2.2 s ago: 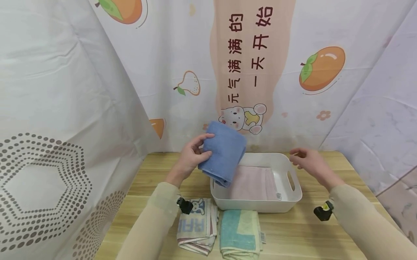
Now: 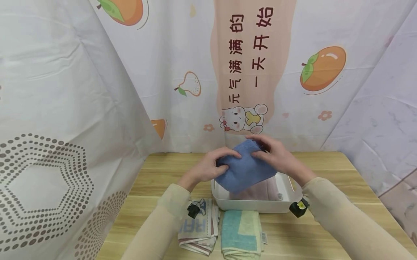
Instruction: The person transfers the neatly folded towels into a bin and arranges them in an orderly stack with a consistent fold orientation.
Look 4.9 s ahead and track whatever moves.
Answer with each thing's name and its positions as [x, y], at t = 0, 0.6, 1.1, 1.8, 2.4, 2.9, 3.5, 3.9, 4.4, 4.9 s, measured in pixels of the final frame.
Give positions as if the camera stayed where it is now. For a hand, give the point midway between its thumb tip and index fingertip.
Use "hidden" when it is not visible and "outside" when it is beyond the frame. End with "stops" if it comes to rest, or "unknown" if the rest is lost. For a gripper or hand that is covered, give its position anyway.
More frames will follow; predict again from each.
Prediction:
blue folded towel: [246, 167] [247, 168] [244, 167] [240, 164] [237, 162] [237, 160] [238, 161] [236, 160] [238, 160] [246, 161]
left hand: [234, 164] [243, 162] [239, 159] [233, 154] [228, 149] [224, 147] [225, 147] [225, 147] [227, 146] [230, 149]
right hand: [249, 146] [245, 147] [246, 147] [254, 150] [256, 156] [255, 159] [256, 153] [256, 154] [255, 159] [259, 154]

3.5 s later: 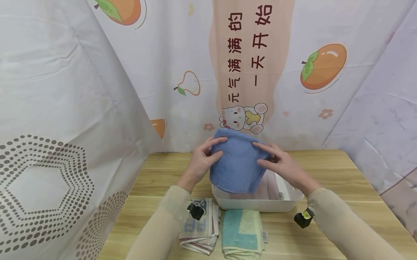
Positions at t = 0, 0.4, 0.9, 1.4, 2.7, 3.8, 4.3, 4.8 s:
blue folded towel: [237, 160] [236, 160] [238, 159] [245, 161] [251, 171] [253, 177] stops
left hand: [224, 147] [224, 147] [226, 146] [230, 149] [236, 162] [239, 173] [239, 179] [239, 183]
right hand: [256, 153] [256, 154] [255, 159] [259, 153] [259, 160] [259, 169] [260, 175] [262, 180]

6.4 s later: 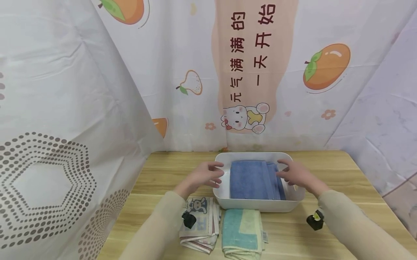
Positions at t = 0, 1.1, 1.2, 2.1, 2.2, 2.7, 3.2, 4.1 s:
left hand: [222, 171] [189, 188] [187, 190] [185, 197] [185, 198] [186, 202] [185, 204] [187, 207]
right hand: [278, 169] [301, 170] [301, 172] [297, 178] stops

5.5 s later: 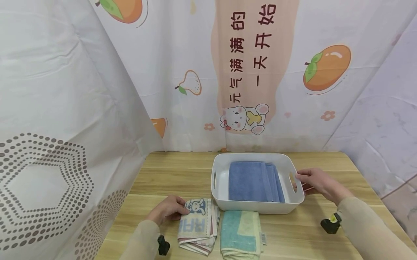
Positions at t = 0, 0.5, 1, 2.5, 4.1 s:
cream towel with blue cartoon print: [197, 225] [198, 226] [198, 226] [193, 220] [187, 208]
left hand: [185, 213] [188, 215] [187, 215] [184, 210] [177, 195]

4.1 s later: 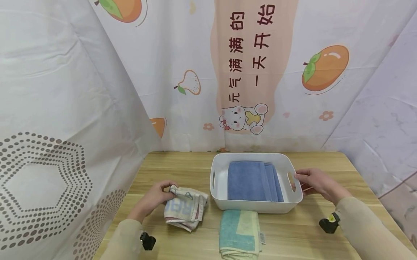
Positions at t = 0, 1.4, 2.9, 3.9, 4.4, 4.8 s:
cream towel with blue cartoon print: [186, 207] [194, 187] [211, 178] [221, 177] [223, 177] [224, 175]
left hand: [176, 195] [182, 176] [196, 167] [204, 166] [206, 166] [207, 163]
right hand: [294, 179] [294, 178] [281, 162] [249, 167] stops

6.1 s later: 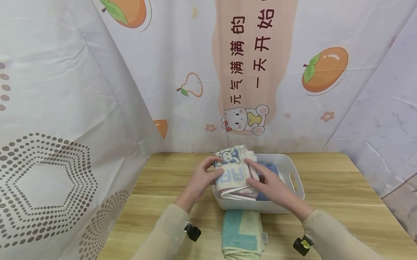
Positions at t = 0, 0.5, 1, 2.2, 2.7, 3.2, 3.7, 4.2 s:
cream towel with blue cartoon print: [235, 173] [240, 173] [246, 174] [251, 179] stops
left hand: [221, 165] [228, 164] [235, 167] [241, 175] [240, 178] [240, 180] stops
right hand: [245, 171] [250, 168] [254, 168] [259, 177] [260, 181] stops

